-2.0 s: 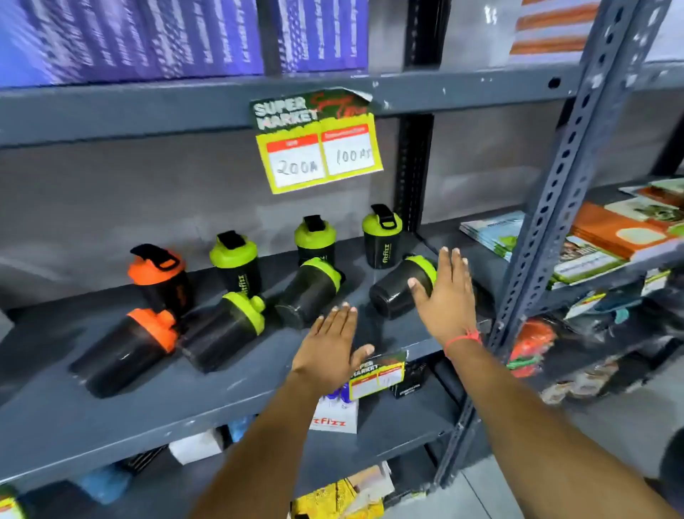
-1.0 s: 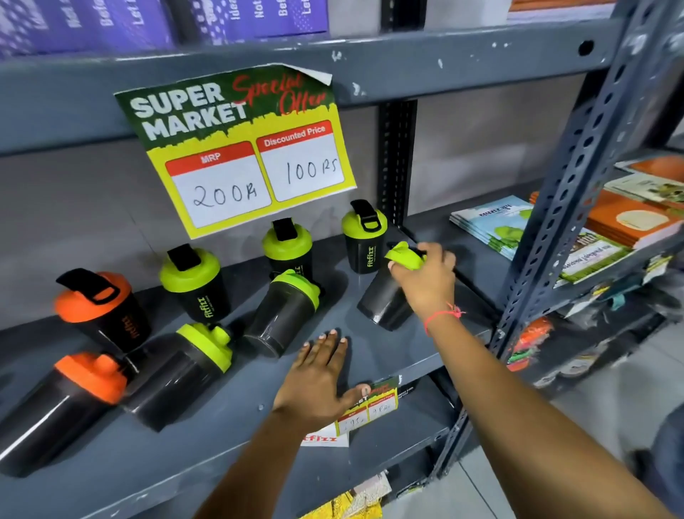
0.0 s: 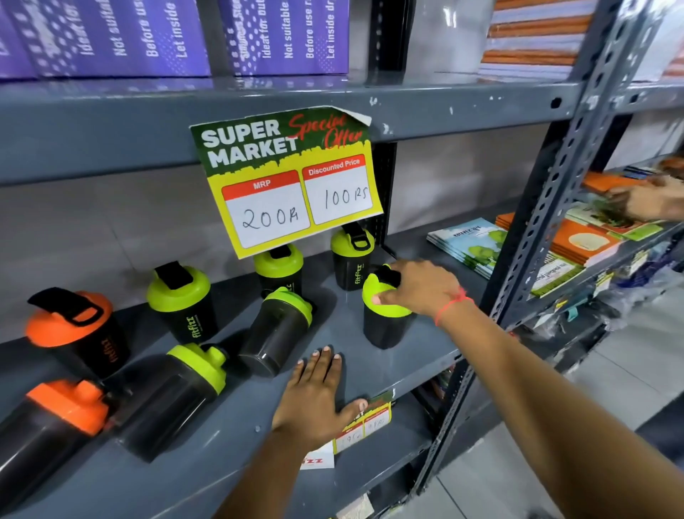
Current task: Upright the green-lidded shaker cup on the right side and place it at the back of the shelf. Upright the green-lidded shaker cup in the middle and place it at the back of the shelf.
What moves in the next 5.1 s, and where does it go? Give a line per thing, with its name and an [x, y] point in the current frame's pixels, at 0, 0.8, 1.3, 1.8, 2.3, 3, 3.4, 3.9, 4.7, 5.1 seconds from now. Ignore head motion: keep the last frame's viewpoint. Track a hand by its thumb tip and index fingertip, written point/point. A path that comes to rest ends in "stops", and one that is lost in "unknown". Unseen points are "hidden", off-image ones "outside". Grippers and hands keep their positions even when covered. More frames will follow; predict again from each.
black shaker cup with bright green lid: [276, 332] [276, 332] [276, 332] [276, 332] [276, 332] [292, 330] [287, 340] [299, 338] [305, 339] [296, 338]
left hand: [362, 395]/[337, 345] [362, 395]/[336, 345] [361, 395]/[337, 345] [361, 396]/[337, 344] [311, 428]/[295, 381] [265, 452]/[253, 393] [264, 450]/[252, 393] [265, 449]/[250, 392] [267, 450]/[251, 392] [236, 504]/[221, 449]
right hand: [372, 298]/[390, 269] [386, 318]/[375, 261] [382, 310]/[383, 269] [355, 292]/[392, 283] [263, 294]/[299, 273] [263, 345]/[300, 295] [283, 326]/[304, 295] [287, 287]/[298, 282] [319, 321]/[289, 286] [229, 311]/[222, 282]

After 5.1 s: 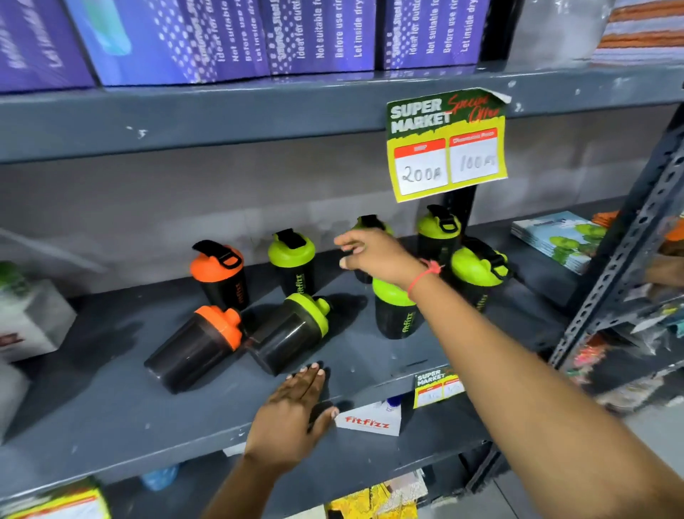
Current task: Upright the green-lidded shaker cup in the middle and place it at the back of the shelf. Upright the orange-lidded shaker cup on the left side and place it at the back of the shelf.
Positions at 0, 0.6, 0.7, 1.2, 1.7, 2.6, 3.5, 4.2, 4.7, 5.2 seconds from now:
black shaker cup with lime-green lid: [289, 332] [290, 322] [295, 311] [281, 323] [288, 326] [304, 322] stops
black shaker cup with orange lid: [195, 348] [195, 348] [195, 348] [195, 348] [195, 348] [195, 348] [206, 337] [183, 343] [180, 347] [189, 347]
left hand: [336, 422]/[323, 380] [251, 414]/[245, 371] [253, 407]/[246, 367] [257, 407]/[251, 364] [257, 409]/[251, 364] [240, 427]/[237, 376] [175, 438]/[159, 387] [185, 443]/[168, 369] stops
right hand: [342, 266]/[335, 244] [284, 293]/[310, 274] [282, 302]/[305, 272] [301, 291]/[273, 268] [276, 321]/[280, 276] [250, 285]/[280, 242] [202, 313]/[225, 294] [189, 311]/[186, 273] [174, 339]/[176, 294] [204, 313]/[220, 296]

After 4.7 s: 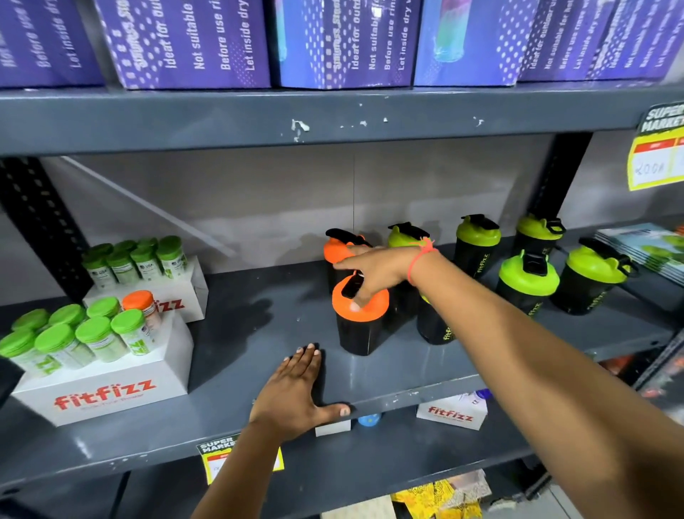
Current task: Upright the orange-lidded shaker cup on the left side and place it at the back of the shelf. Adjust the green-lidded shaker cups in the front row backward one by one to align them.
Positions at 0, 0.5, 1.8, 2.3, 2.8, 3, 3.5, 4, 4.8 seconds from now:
black shaker cup with bright green lid: [525, 286] [525, 286] [525, 286] [525, 286] [525, 286] [525, 286] [525, 286] [524, 289] [510, 291]
black shaker cup with lime-green lid: [436, 315] [436, 315] [436, 315] [436, 315] [436, 315] [442, 305] stops
left hand: [348, 403]/[317, 341] [349, 402]/[317, 341] [359, 353]/[343, 320] [356, 365]/[353, 326] [435, 377]/[415, 340] [445, 349]/[417, 318] [460, 368]/[446, 342] [537, 336]/[498, 303] [584, 319]/[558, 288]
right hand: [359, 308]/[343, 271] [373, 288]/[378, 275] [391, 343]/[380, 315] [388, 358]/[373, 323] [470, 359]/[472, 318] [453, 346]/[447, 309] [504, 351]/[491, 316] [541, 333]/[519, 302] [603, 321]/[580, 296]

